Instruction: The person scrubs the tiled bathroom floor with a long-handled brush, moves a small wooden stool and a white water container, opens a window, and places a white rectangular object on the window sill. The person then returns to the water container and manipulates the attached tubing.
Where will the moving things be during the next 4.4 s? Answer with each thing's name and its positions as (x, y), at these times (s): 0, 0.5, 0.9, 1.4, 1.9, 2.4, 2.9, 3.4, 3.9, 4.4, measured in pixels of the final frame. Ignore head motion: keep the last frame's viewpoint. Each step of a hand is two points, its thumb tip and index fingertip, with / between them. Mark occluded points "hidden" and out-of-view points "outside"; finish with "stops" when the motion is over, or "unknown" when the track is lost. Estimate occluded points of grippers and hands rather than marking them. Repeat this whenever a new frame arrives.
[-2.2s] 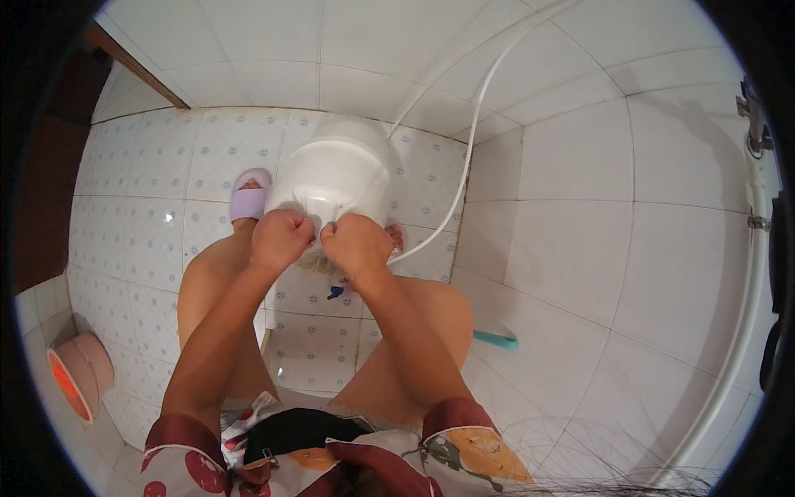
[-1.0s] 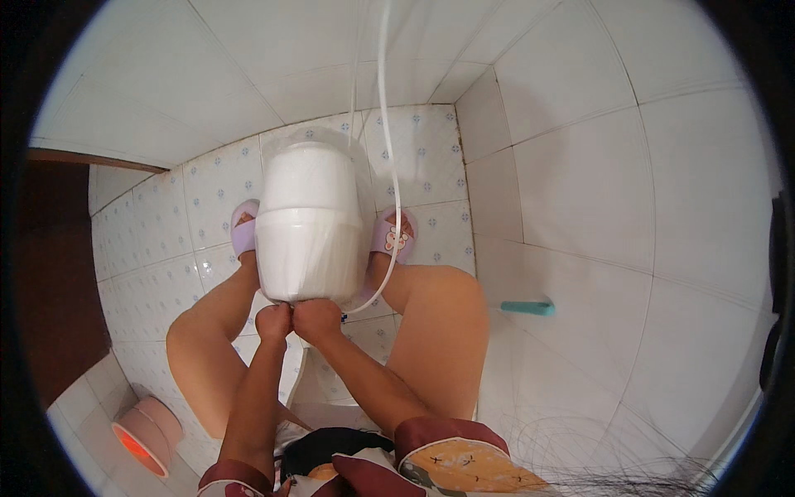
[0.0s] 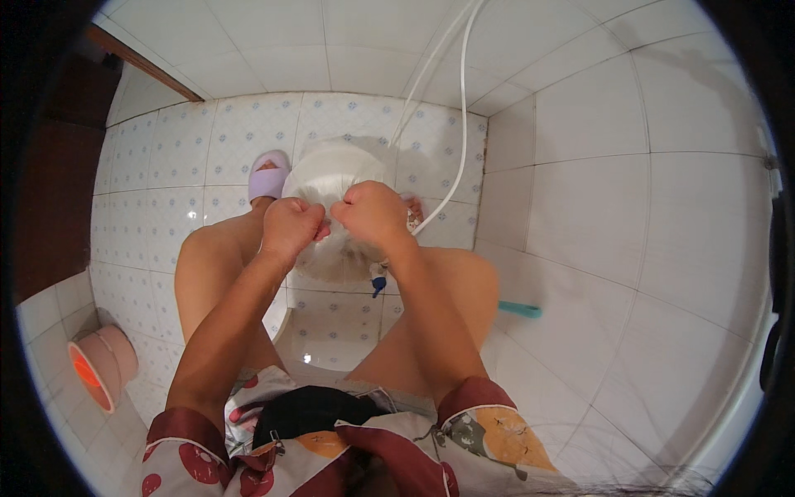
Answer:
white plastic-wrapped water tank: (339, 211) (317, 208) (313, 212) (316, 213) (319, 217) stops
left hand: (317, 211)/(320, 228) (283, 177)/(287, 184) (299, 187)/(300, 194) (282, 184)/(288, 189) (280, 243)/(276, 228) (250, 243)/(259, 229) (209, 232)/(237, 223) (260, 232)/(271, 241) (281, 234)/(287, 218) (299, 201)/(307, 190)
right hand: (343, 210)/(353, 215) (343, 172)/(353, 177) (329, 185)/(347, 185) (335, 178)/(355, 188) (390, 191)/(389, 192) (421, 197)/(387, 194) (402, 200)/(370, 199) (348, 201)/(338, 180) (340, 184)/(327, 179) (335, 196)/(326, 187)

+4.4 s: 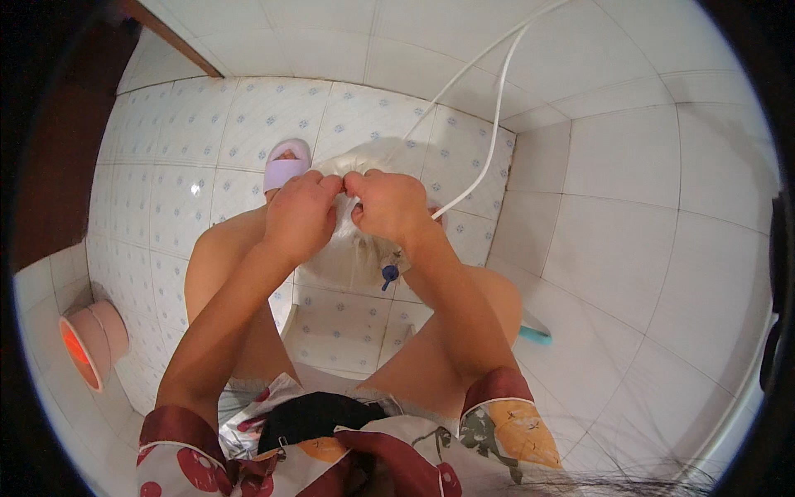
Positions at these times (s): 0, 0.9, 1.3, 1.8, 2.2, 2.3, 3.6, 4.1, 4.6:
white plastic-wrapped water tank: (352, 224) (360, 225) (359, 227) (355, 232) (357, 232) (355, 233) (344, 229) (349, 240) (339, 237)
left hand: (327, 206)/(337, 195) (337, 216)/(330, 213) (334, 227)/(327, 220) (330, 240)/(321, 232) (333, 238)/(324, 234) (334, 232)/(323, 231) (333, 239)/(327, 234) (332, 256)/(324, 250) (334, 240)/(330, 241)
right hand: (365, 204)/(357, 194) (377, 226)/(378, 216) (378, 232)/(382, 220) (366, 238)/(369, 226) (364, 238)/(367, 223) (366, 237)/(368, 223) (349, 239)/(369, 221) (348, 251)/(356, 231) (352, 235)/(355, 223)

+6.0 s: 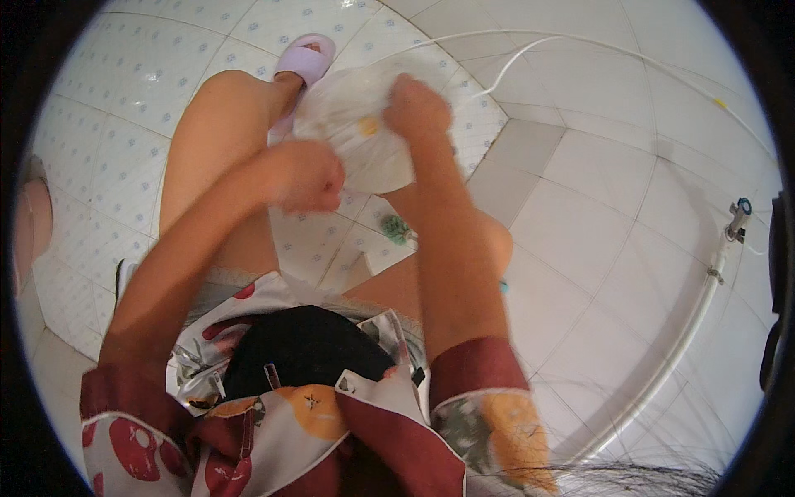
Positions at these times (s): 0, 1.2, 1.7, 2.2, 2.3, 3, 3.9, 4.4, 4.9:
white plastic-wrapped water tank: (366, 128) (368, 134) (365, 137) (353, 143) (354, 147) (358, 160) (354, 154) stops
left hand: (317, 176)/(310, 176) (316, 82)/(308, 94) (330, 118)/(316, 121) (326, 128)/(298, 128) (321, 131)/(296, 127) (304, 138)/(300, 127) (294, 111)/(291, 104) (285, 106)/(283, 103) (269, 103)/(267, 99)
right hand: (389, 109)/(395, 96) (381, 117)/(383, 110) (374, 128)/(378, 120) (351, 140)/(355, 130) (344, 143)/(349, 134) (326, 153)/(332, 147) (340, 168)/(345, 163) (355, 185)/(358, 180) (367, 189)/(372, 180)

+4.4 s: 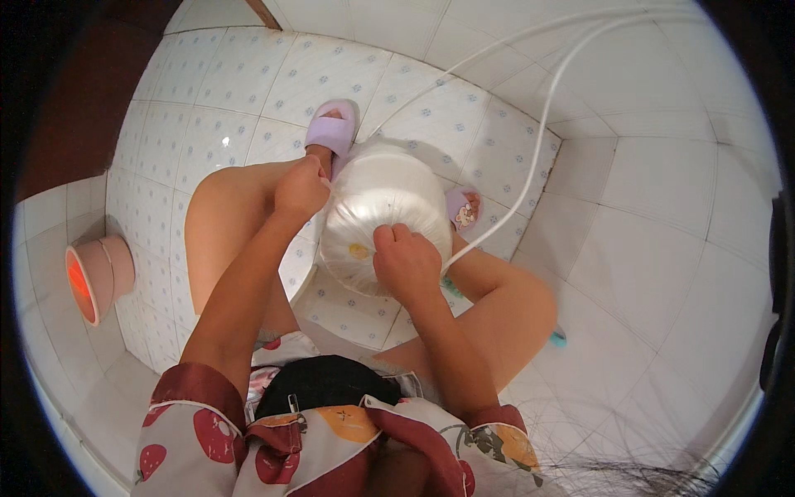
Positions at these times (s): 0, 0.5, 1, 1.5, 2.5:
white plastic-wrapped water tank: (385, 220) (387, 218) (406, 211) (402, 215) (377, 202)
left hand: (319, 181)/(317, 178) (309, 176)/(308, 173) (311, 193)/(315, 180) (368, 230)/(366, 216) (360, 241)/(357, 230)
right hand: (386, 249)/(388, 245) (398, 252)/(400, 244) (410, 213)/(416, 204) (398, 221)/(408, 210) (412, 184)/(423, 165)

